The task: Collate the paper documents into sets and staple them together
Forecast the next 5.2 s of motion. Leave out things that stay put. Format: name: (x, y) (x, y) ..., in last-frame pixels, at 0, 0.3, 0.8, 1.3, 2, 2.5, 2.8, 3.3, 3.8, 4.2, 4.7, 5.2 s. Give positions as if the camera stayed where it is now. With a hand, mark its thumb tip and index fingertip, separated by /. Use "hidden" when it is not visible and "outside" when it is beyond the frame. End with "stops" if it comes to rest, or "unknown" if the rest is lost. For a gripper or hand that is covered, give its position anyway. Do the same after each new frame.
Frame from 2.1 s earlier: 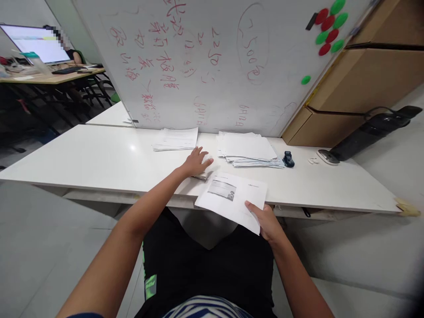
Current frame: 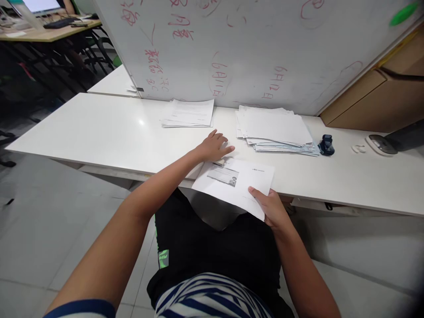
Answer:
paper set with printed photo: (235, 185) (235, 185) (235, 183) (249, 193) (255, 196) (256, 195) (286, 172) (199, 96) (192, 114) stops
beige stapler: (216, 160) (216, 161) (215, 160) (214, 159) (214, 158) (214, 160) (215, 159) (217, 160) (217, 161) (215, 158) (224, 140) (224, 145)
left hand: (234, 147)/(228, 143) (234, 147)/(229, 142) (236, 150)/(229, 142) (227, 131)/(228, 132) (229, 132)/(228, 137) (229, 131)/(226, 142) (227, 137)/(224, 139) (226, 144)/(223, 143) (226, 144)/(224, 143) (225, 140)/(222, 134) (227, 119)/(227, 123) (235, 130)/(232, 140)
right hand: (248, 187)/(248, 184) (249, 187)/(249, 184) (249, 187)/(250, 184) (266, 196)/(265, 193) (274, 201)/(270, 196) (274, 201)/(273, 195) (294, 185)/(295, 182) (209, 102)/(213, 102) (209, 109)/(216, 114) (252, 143)/(259, 129) (260, 137)/(254, 130) (261, 135)/(261, 128)

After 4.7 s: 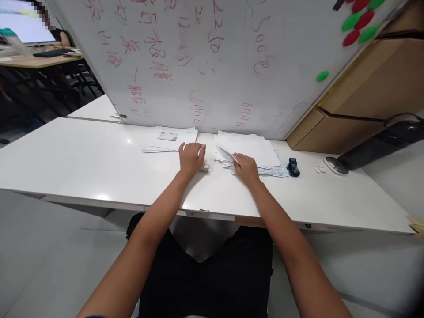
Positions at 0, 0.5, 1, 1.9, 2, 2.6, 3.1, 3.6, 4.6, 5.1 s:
beige stapler: (201, 166) (200, 172) (188, 165) stops
left hand: (203, 147)/(205, 149) (210, 158)/(209, 165) (213, 159)/(202, 167) (231, 156)/(224, 146) (231, 156)/(224, 146) (230, 157)/(224, 148) (229, 157)/(223, 152) unknown
right hand: (236, 162)/(231, 155) (237, 160)/(237, 153) (232, 159)/(238, 153) (235, 156)/(238, 153) (236, 156)/(238, 153) (236, 156)/(239, 153) (240, 155)/(240, 154) (238, 156)/(237, 157) (286, 167)/(282, 161) (302, 165)/(301, 159)

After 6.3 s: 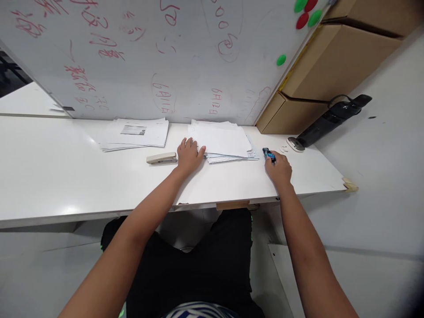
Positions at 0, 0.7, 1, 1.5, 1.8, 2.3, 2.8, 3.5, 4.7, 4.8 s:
blank white paper set: hidden hidden hidden hidden hidden (220, 137) (216, 138) (190, 191) (218, 211) (225, 205)
single printed sheet: hidden hidden hidden hidden hidden hidden hidden (153, 191) (167, 213) (170, 204)
left hand: (203, 148)/(197, 144) (203, 148)/(198, 142) (195, 209)/(200, 193) (108, 289)/(107, 271) (127, 268)/(126, 251) (114, 283)/(112, 267) (128, 270)/(129, 254) (170, 199)/(175, 195) (168, 209)/(174, 209) (172, 199)/(176, 199)
right hand: (269, 159)/(271, 151) (269, 158)/(278, 151) (228, 155)/(227, 145) (211, 151)/(212, 152) (209, 148)/(209, 147) (207, 145)/(211, 135) (214, 142)/(214, 142) (208, 212)/(210, 198) (240, 217)/(238, 210) (246, 215)/(245, 209)

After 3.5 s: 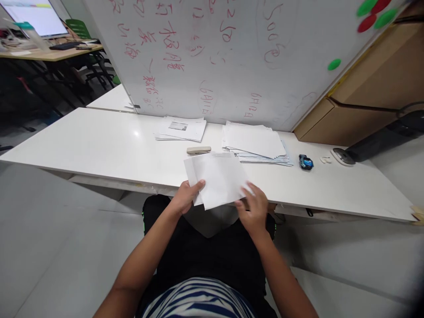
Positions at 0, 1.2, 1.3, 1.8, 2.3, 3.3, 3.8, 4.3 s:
blank white paper set: (222, 179) (243, 205) (250, 201) (276, 191) (241, 167) (221, 163) (220, 163) (250, 131)
single printed sheet: (193, 173) (202, 192) (207, 184) (258, 128) (252, 138) stops
left hand: (206, 181)/(207, 181) (204, 188)/(206, 191) (209, 180)/(210, 183) (251, 120)/(243, 120) (209, 142)/(208, 142) (205, 143)/(206, 140) (206, 146)/(206, 143) (200, 146)/(201, 144)
right hand: (235, 200)/(239, 189) (265, 214)/(264, 209) (272, 214)/(271, 209) (296, 212)/(292, 208) (261, 171)/(260, 170) (240, 166)/(242, 169) (237, 166)/(241, 170) (264, 138)/(272, 140)

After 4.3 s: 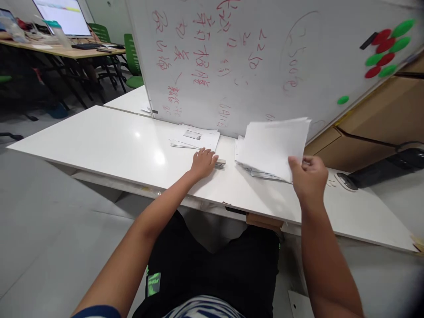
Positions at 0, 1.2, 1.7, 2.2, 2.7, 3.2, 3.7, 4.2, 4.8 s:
blank white paper set: (273, 148) (204, 137) stops
left hand: (215, 156)/(215, 154) (217, 163)/(214, 154) (217, 163)/(214, 154) (217, 163)/(214, 154) (216, 163)/(214, 155) (216, 162)/(214, 154) (216, 162)/(213, 155) (218, 163)/(216, 153) (264, 159)/(261, 164)
right hand: (283, 157)/(288, 158) (307, 181)/(314, 177) (306, 181)/(314, 181) (305, 180)/(315, 178) (307, 180)/(322, 173) (276, 171)/(277, 162) (268, 165)/(264, 166) (269, 162)/(271, 170) (265, 179)/(263, 168)

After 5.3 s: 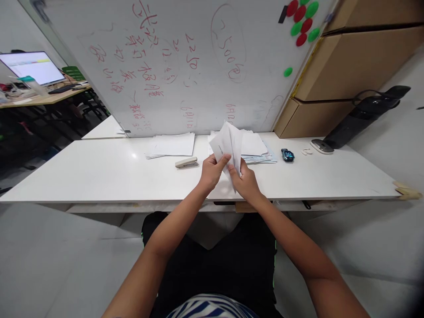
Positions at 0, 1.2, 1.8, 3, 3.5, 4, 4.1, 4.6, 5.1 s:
paper set with printed text: (227, 152) (236, 177) (242, 171) (242, 171) (242, 171) (242, 174) (241, 175) (236, 181) (225, 189)
right hand: (231, 165)/(232, 153) (250, 176)/(245, 167) (290, 164)/(293, 154) (281, 147)/(288, 143) unknown

